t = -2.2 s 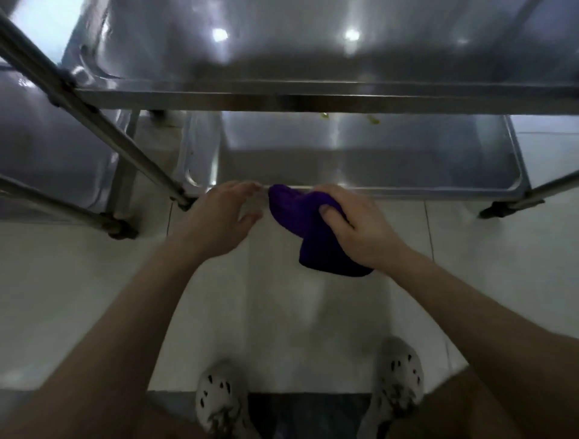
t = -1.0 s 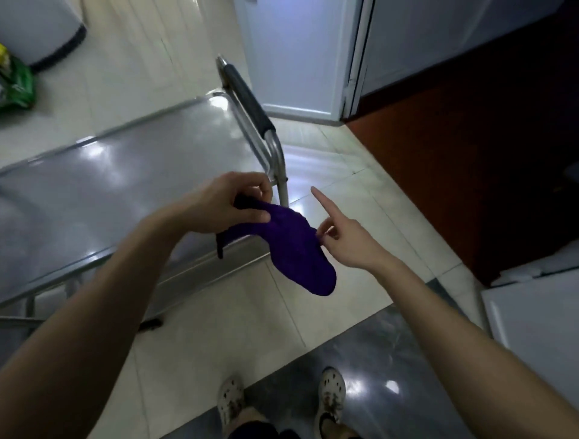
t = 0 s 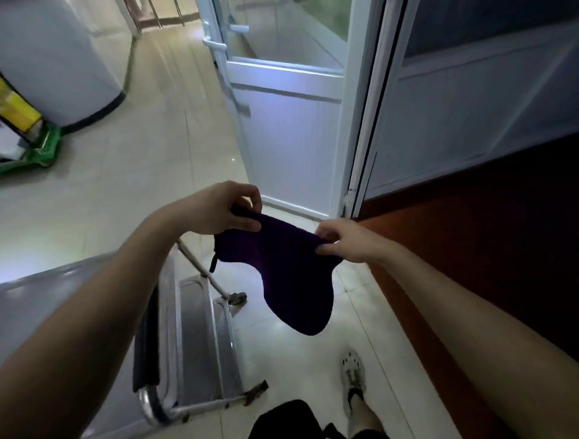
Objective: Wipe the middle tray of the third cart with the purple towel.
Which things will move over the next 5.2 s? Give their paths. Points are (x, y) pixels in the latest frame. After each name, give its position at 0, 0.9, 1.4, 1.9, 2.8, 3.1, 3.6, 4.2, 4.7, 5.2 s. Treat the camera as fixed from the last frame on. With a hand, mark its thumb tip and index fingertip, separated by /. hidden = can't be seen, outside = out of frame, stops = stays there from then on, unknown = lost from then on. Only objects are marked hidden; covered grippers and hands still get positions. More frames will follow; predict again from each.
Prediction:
purple towel: (288, 264) (162, 120) (89, 118) (7, 177) (80, 240) (126, 244) (181, 288) (188, 328) (197, 325) (210, 359)
left hand: (259, 227)/(255, 216) (149, 123)/(141, 118) (86, 118)/(76, 114) (8, 190)/outside (90, 236)/(102, 250) (143, 245)/(145, 247) (188, 284)/(195, 295) (211, 298)/(225, 301) (215, 303)/(218, 296) (217, 303)/(217, 293)
right hand: (316, 250)/(315, 243) (172, 88)/(171, 93) (81, 106)/(71, 105) outside (50, 253)/(51, 261) (101, 260)/(104, 264) (161, 299)/(163, 305) (196, 320)/(192, 338) (209, 313)/(208, 332) (223, 345)/(221, 366)

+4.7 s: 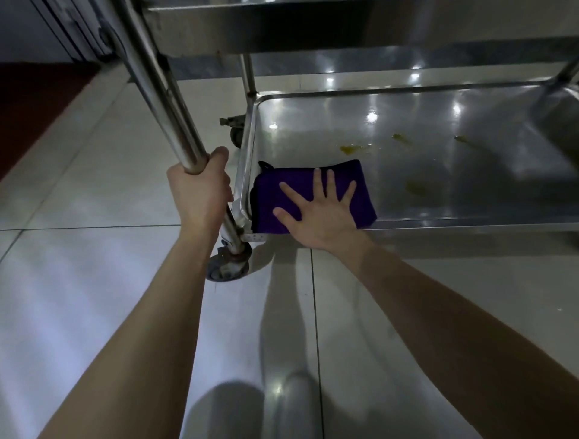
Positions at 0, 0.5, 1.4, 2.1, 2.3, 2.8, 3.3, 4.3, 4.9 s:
purple towel: (312, 196) (290, 144) (408, 179) (269, 185) (323, 192) (364, 141) (282, 174) (389, 192) (438, 183)
left hand: (224, 154)/(212, 174) (222, 161)/(210, 181) (219, 166)/(208, 177) (218, 165)/(212, 175) (219, 160)/(218, 173) (217, 166)/(199, 181) (223, 165)/(211, 175) (349, 233)/(349, 197) (378, 150)/(374, 149)
right hand: (278, 208)/(287, 180) (259, 153)/(271, 132) (377, 182)/(385, 160) (244, 203)/(240, 177) (303, 210)/(295, 185) (329, 145)/(346, 125) (251, 184)/(262, 157) (438, 232)/(420, 187) (514, 154)/(502, 131)

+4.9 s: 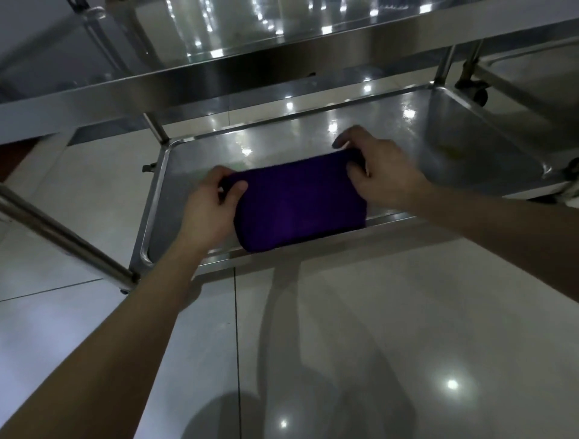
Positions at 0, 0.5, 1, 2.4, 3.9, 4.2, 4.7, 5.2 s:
purple towel: (299, 200) (321, 205) (328, 205) (327, 146) (451, 176) (476, 174) (477, 150) (420, 144)
left hand: (240, 181)/(238, 180) (260, 217)/(260, 213) (264, 215)/(260, 215) (322, 197)/(308, 192) (315, 198)/(306, 193) (354, 184)/(334, 180) (392, 182)/(376, 171) (389, 180)/(374, 169)
right hand: (352, 164)/(337, 146) (291, 215)/(299, 187) (301, 218)/(314, 184) (299, 154)/(308, 132) (433, 184)/(422, 162) (447, 177)/(445, 155) (450, 155)/(449, 134) (400, 150)/(397, 130)

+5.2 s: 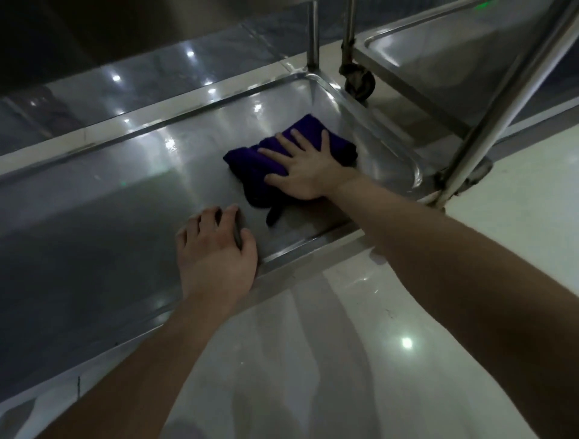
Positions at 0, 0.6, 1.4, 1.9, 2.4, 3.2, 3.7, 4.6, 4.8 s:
purple towel: (289, 161) (365, 159) (309, 229) (239, 242) (168, 209) (91, 318) (46, 336) outside outside
left hand: (242, 230)/(230, 210) (244, 232)/(235, 213) (230, 217)/(229, 207) (30, 319)/(39, 301) (33, 306)/(50, 292) outside outside outside outside
right hand: (265, 175)/(262, 145) (333, 173)/(337, 139) (274, 264)/(266, 221) (193, 277)/(206, 219) (123, 236)/(136, 196) (47, 372)/(48, 309) outside/(1, 325) outside outside

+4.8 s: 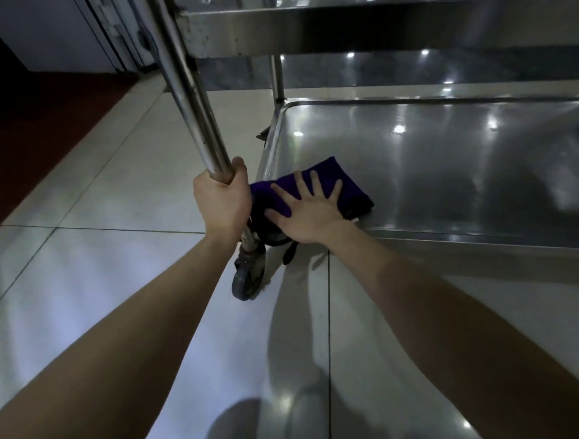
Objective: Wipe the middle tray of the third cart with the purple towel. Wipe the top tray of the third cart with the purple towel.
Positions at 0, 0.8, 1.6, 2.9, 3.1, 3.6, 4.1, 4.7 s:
purple towel: (308, 199) (445, 199) (457, 324) hidden hidden hidden hidden hidden
left hand: (237, 162)/(239, 187) (351, 276)/(344, 238) (487, 301)/(445, 233) unknown
right hand: (266, 210)/(275, 182) (460, 192)/(419, 145) (461, 379)/(461, 252) unknown

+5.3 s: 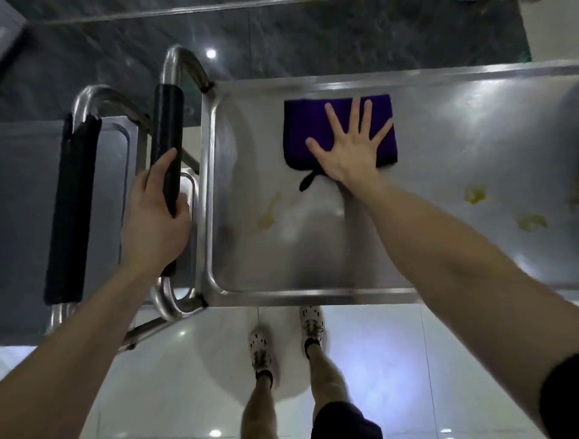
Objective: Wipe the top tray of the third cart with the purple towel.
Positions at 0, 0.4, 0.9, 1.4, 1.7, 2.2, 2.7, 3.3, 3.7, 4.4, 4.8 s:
purple towel: (339, 132) (311, 132) (262, 249) (255, 114) (255, 160) (267, 248) (400, 174) (254, 141) (292, 230) (429, 244) (480, 246)
left hand: (179, 195)/(165, 150) (178, 193)/(163, 149) (182, 192)/(168, 146) (185, 190)/(166, 146) (188, 189)/(175, 144) (189, 192)/(178, 143) (189, 193)/(177, 145) (179, 190)/(166, 141) (181, 186)/(168, 136) (378, 269)/(366, 195) (386, 283)/(367, 195)
right hand: (308, 136)/(332, 107) (276, 144)/(298, 113) (230, 265)/(244, 226) (219, 118)/(239, 90) (221, 167)/(235, 135) (240, 260)/(252, 226) (364, 177)/(394, 146) (226, 162)/(234, 131) (271, 254)/(266, 219) (398, 255)/(410, 218) (468, 271)/(455, 238)

